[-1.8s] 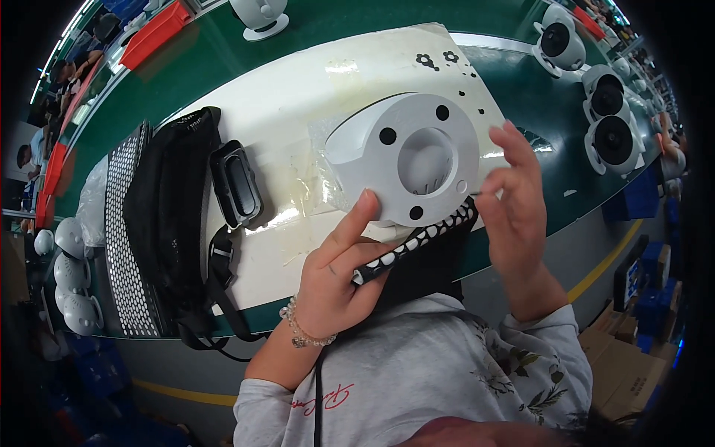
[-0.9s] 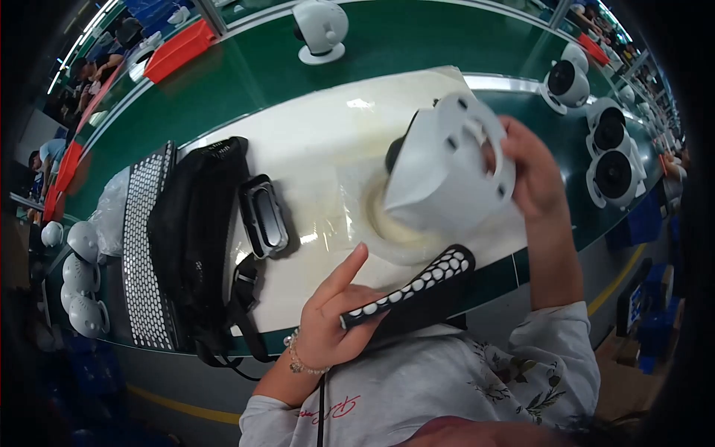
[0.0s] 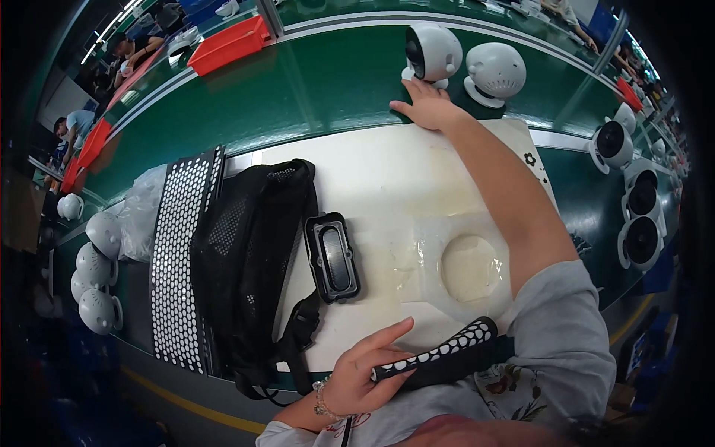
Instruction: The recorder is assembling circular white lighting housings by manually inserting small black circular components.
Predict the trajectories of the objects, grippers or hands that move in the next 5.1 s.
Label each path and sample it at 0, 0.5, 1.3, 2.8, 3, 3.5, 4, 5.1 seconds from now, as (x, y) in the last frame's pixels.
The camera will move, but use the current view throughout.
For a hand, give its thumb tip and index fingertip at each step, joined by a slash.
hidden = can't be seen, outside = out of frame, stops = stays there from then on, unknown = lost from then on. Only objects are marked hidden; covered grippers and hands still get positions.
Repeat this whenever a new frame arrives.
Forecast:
white round housing with ring base: (432, 53) (461, 112) (518, 286) stops
black sheet of adhesive dots: (441, 355) (443, 351) (443, 372) (496, 341) (497, 344) (491, 350) (486, 351) (461, 361)
small black round pad: hidden hidden hidden (532, 238) (540, 251) stops
small black round pad: hidden hidden hidden (535, 208) (542, 231) (513, 277) (500, 259) (502, 263)
small black round pad: hidden hidden hidden (565, 171) (581, 197) (547, 231) hidden (508, 320)
left hand: (407, 370)/(406, 354) (408, 362)/(406, 351) (428, 372)/(425, 369) (457, 351)/(468, 342) (455, 354)/(469, 346) (450, 356)/(470, 344) (452, 356)/(469, 344) (453, 352)/(474, 339)
right hand: (398, 101)/(406, 82) (480, 93)/(480, 78) (482, 388)/(491, 379) (545, 240)/(568, 170) (550, 254)/(581, 207) (531, 282)/(566, 236) (530, 300)/(526, 290) (482, 367)/(488, 362)

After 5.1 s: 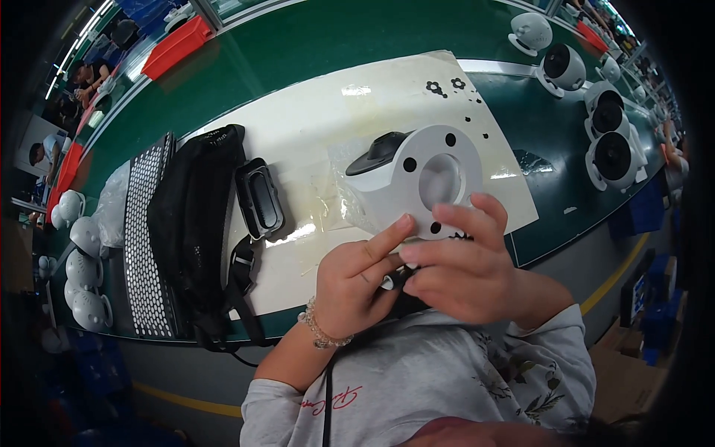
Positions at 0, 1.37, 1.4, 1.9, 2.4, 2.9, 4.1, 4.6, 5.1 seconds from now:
white round housing with ring base: (416, 181) (431, 165) (436, 152) outside (508, 0) stops
white round housing with ring base: (562, 69) (562, 69) (562, 69) (562, 69) (562, 69) (484, 76) (405, 177) stops
black sheet of adhesive dots: (400, 285) (439, 266) (438, 268) (445, 274) (437, 273) (440, 273) (400, 269) (403, 269) (414, 272)
small black round pad: (450, 140) (445, 136) (443, 122) hidden hidden hidden hidden hidden hidden
small black round pad: (436, 227) (433, 230) (449, 220) hidden hidden hidden hidden hidden hidden
left hand: (392, 277)/(406, 257) (391, 284)/(403, 264) (390, 287)/(404, 267) (401, 310)/(418, 286) (384, 305)/(398, 286) (394, 301)/(406, 284) (366, 269)/(355, 253) (367, 266)/(356, 262) (381, 271)/(370, 266)
right hand: (418, 286)/(421, 278) (483, 184)/(463, 163) (486, 162)/(462, 148) (397, 49)/(398, 46) (531, 82)/(545, 78) (523, 61)/(515, 46) (446, 226)/(458, 218) (471, 225)/(503, 242) (462, 179)/(489, 122)

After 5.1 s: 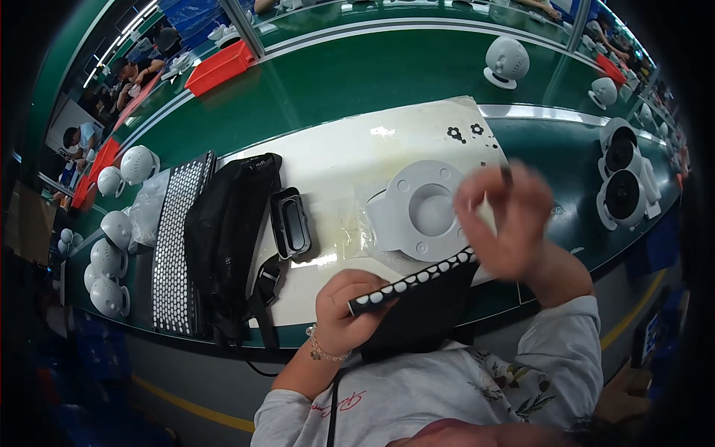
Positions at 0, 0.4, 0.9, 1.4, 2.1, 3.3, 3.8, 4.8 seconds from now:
black sheet of adhesive dots: (420, 299) (431, 296) (434, 297) (433, 299) (433, 299) (429, 300) (426, 303) (421, 303)
small black round pad: hidden hidden (436, 148) (418, 191) hidden (412, 191) stops
small black round pad: hidden (448, 111) (462, 133) (436, 125) hidden (433, 167) (443, 250) (435, 252)
left hand: (391, 297)/(382, 291) (399, 302)/(393, 294) (398, 304)/(396, 293) (400, 308)/(402, 292) (399, 310)/(404, 292) (395, 309)/(405, 290) (400, 305)/(405, 287) (399, 302)/(396, 291)
right hand: (463, 221)/(480, 174) (465, 175)/(454, 111) (467, 189)/(449, 140) (433, 195)/(436, 131) (443, 216)/(431, 170) (449, 203)/(434, 166) (448, 250)/(448, 245) (451, 287)/(450, 287)

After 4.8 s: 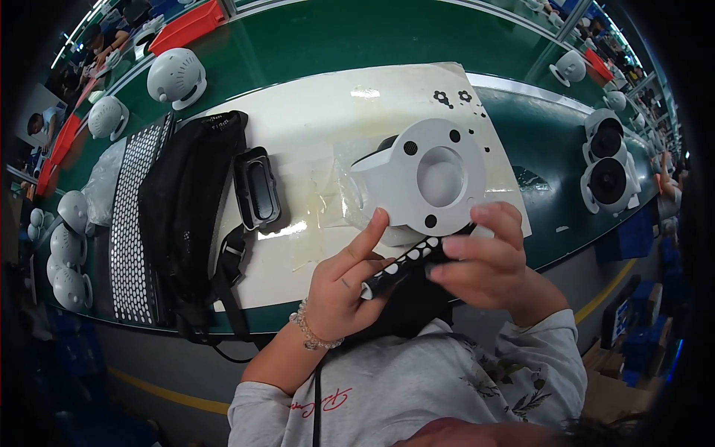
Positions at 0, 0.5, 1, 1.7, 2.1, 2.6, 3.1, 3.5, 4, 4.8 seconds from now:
white round housing with ring base: (421, 179) (421, 179) (426, 164) (369, 25) (408, 25) stops
white round housing with ring base: (177, 77) (177, 77) (177, 77) (177, 77) (201, 49) (358, 103) (415, 183) stops
black sheet of adhesive dots: (411, 279) (421, 273) (408, 273) (306, 275) (301, 270) (334, 295) (375, 291) (373, 301) (383, 293) (426, 271)
small black round pad: (455, 135) (455, 135) (433, 109) hidden hidden hidden hidden hidden hidden hidden
small black round pad: (410, 148) (410, 148) (395, 144) hidden hidden hidden hidden hidden hidden hidden
small black round pad: (430, 221) (430, 221) (451, 205) hidden hidden hidden hidden hidden hidden hidden
small black round pad: hidden hidden hidden hidden hidden hidden hidden hidden (411, 229) (484, 132)
left hand: (385, 278)/(384, 265) (393, 272)/(384, 261) (376, 281)/(368, 268) (282, 297)/(262, 290) (283, 292)/(262, 286) (307, 310)/(296, 289) (356, 295)/(353, 278) (367, 304)/(362, 295) (373, 300)/(370, 290) (388, 283)/(378, 272)
right hand: (448, 262)/(448, 262) (479, 216)/(483, 204) (483, 157)/(468, 124) (340, 66)/(342, 68) (240, 90)/(242, 64) (439, 66)/(428, 70) (424, 281)/(427, 262) (410, 301)/(410, 304) (399, 295)/(396, 262) (474, 165)/(465, 117)

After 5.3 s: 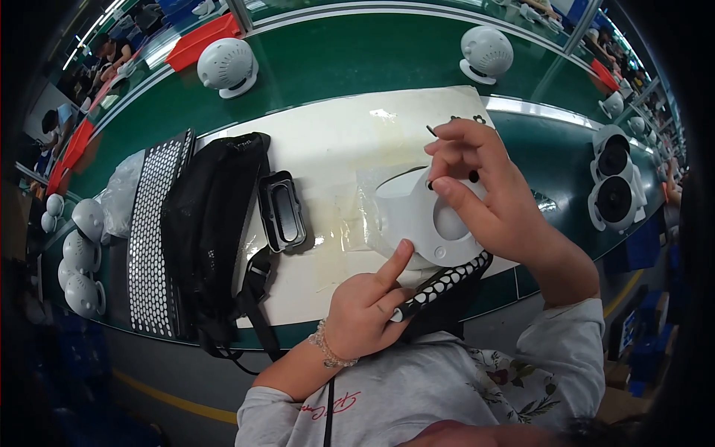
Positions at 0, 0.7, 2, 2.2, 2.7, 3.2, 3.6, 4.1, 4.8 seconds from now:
white round housing with ring base: (427, 217) (427, 217) (427, 217) (427, 217) (427, 217) (464, 138) (445, 45) (480, 53) (480, 53)
white round housing with ring base: (227, 67) (227, 67) (227, 67) (227, 67) (227, 67) (227, 67) (227, 67) (227, 67) (377, 20)
black sheet of adhesive dots: (445, 293) (433, 296) (432, 295) (431, 294) (430, 296) (432, 291) (438, 298) (431, 299) (430, 293)
small black round pad: (431, 131) (444, 250) (437, 251) (437, 251) (437, 251) hidden hidden hidden hidden
left hand: (402, 309)/(405, 293) (400, 304)/(404, 290) (401, 297)/(399, 283) (402, 296)/(399, 282) (400, 298)/(398, 285) (392, 305)/(388, 295) (388, 328)/(396, 308) (387, 337)/(396, 309) (392, 318)/(395, 296)
right hand: (447, 185)/(438, 131) (452, 251)/(455, 247) (483, 247)/(485, 240) (483, 250)/(488, 243) (484, 257)/(488, 240) (505, 128)/(489, 118) (431, 73)/(428, 72) (334, 74)/(347, 53) (382, 55)/(386, 44)

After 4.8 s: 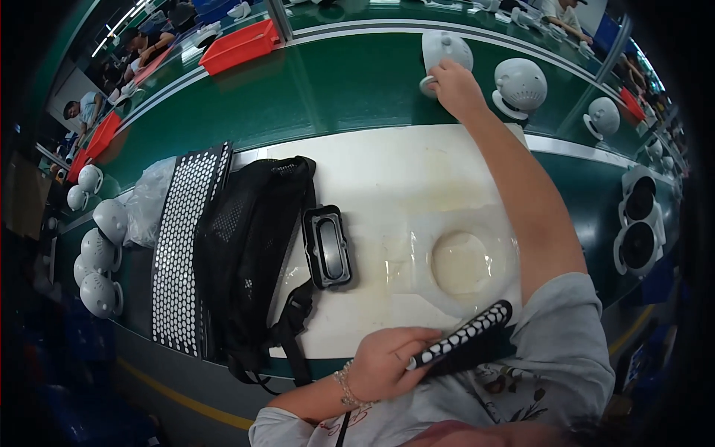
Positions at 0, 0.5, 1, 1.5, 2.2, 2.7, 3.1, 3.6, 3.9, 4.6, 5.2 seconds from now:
white round housing with ring base: (446, 58) (505, 288) (492, 270) stops
black sheet of adhesive dots: (467, 339) (457, 357) (451, 352) (451, 348) (422, 365) (476, 345) (479, 340) (479, 342) (481, 345) (481, 343) (471, 347)
small black round pad: hidden hidden hidden hidden hidden (537, 240) (523, 236) (529, 242) stops
small black round pad: hidden hidden hidden hidden hidden (556, 205) (531, 216) (551, 217) (514, 195) (489, 251) (490, 248)
small black round pad: hidden hidden hidden hidden hidden hidden hidden (600, 182) (551, 158) (507, 191) (509, 305)
left hand: (428, 359)/(434, 340) (430, 368)/(426, 359) (435, 356)/(431, 337) (419, 347)/(415, 336) (421, 358)/(435, 345) (440, 346)/(454, 332) (444, 348)/(453, 334) (446, 352)/(454, 337) (445, 352)/(457, 339) (444, 351)/(455, 337) (438, 351)/(455, 338)
right hand: (431, 84)/(435, 72) (528, 226)/(513, 211) (477, 351)/(504, 322) (494, 334)/(513, 323) (454, 373)/(478, 389) (543, 249)/(595, 173) (531, 239)/(571, 185) (541, 242)/(598, 188) (526, 233)/(549, 160) (502, 252)/(513, 192) (513, 305)/(520, 290)

